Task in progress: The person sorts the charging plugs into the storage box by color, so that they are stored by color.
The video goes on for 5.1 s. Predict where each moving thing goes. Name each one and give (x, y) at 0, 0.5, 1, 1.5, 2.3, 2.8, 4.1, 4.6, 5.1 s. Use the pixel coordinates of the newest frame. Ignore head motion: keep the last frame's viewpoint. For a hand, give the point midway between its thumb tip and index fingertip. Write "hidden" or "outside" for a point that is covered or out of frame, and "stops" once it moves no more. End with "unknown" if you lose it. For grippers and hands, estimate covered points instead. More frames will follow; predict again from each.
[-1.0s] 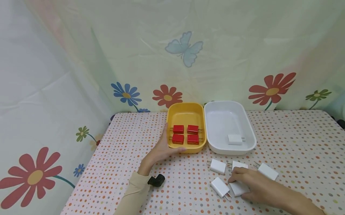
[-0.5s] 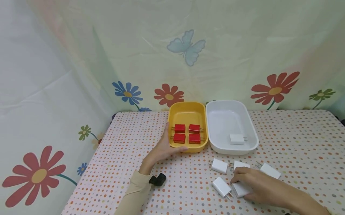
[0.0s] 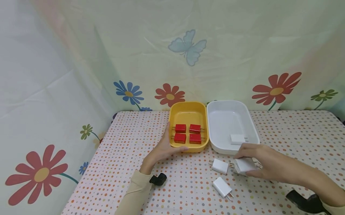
white charging plug: (245, 165) (238, 125) (233, 127) stops
white charging plug: (222, 187) (222, 187) (222, 187) (222, 187) (222, 187) (222, 187) (219, 185) (219, 185) (224, 177)
right hand: (246, 170) (241, 128) (237, 128) (238, 129) (238, 129) (225, 157) (224, 187) (222, 188) (227, 178)

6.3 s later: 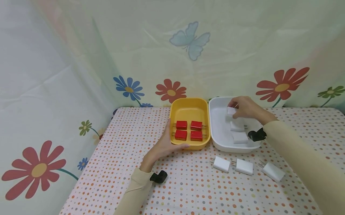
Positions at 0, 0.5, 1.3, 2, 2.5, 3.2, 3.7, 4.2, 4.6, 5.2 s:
white charging plug: (222, 164) (222, 164) (222, 164) (222, 164) (221, 166) (221, 166) (222, 167) (226, 156) (235, 132) (225, 130)
right hand: (239, 112) (239, 115) (240, 114) (224, 146) (224, 169) (224, 166) (224, 169) (227, 156) (238, 134) (228, 132)

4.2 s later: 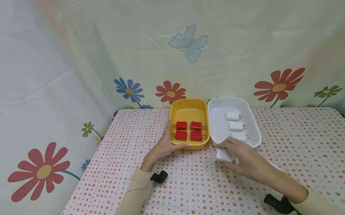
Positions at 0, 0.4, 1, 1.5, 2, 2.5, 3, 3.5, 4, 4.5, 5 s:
white charging plug: (225, 155) (234, 131) (224, 130) (223, 137) stops
white charging plug: (244, 165) (244, 165) (244, 165) (244, 165) (244, 165) (244, 165) (244, 165) (244, 166) (244, 165) (249, 161) (242, 130)
right hand: (226, 155) (237, 133) (227, 132) (226, 138) (225, 136) (233, 136) (251, 161) (246, 167) (245, 166) (252, 162) (244, 131)

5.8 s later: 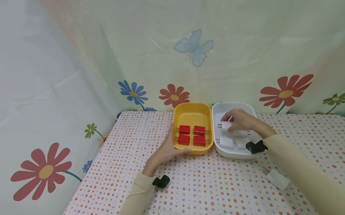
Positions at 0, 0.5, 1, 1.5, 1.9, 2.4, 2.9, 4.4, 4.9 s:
white charging plug: (278, 179) (278, 179) (278, 179) (278, 179) (278, 179) (278, 179) (277, 179) (273, 130) (231, 120)
right hand: (232, 127) (227, 128) (227, 131) (228, 130) (231, 128) (262, 141) (282, 172) (278, 131) (237, 120)

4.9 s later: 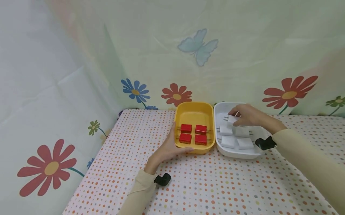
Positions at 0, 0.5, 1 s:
white charging plug: (233, 120) (225, 120) (225, 121)
right hand: (239, 120) (230, 120) (228, 120)

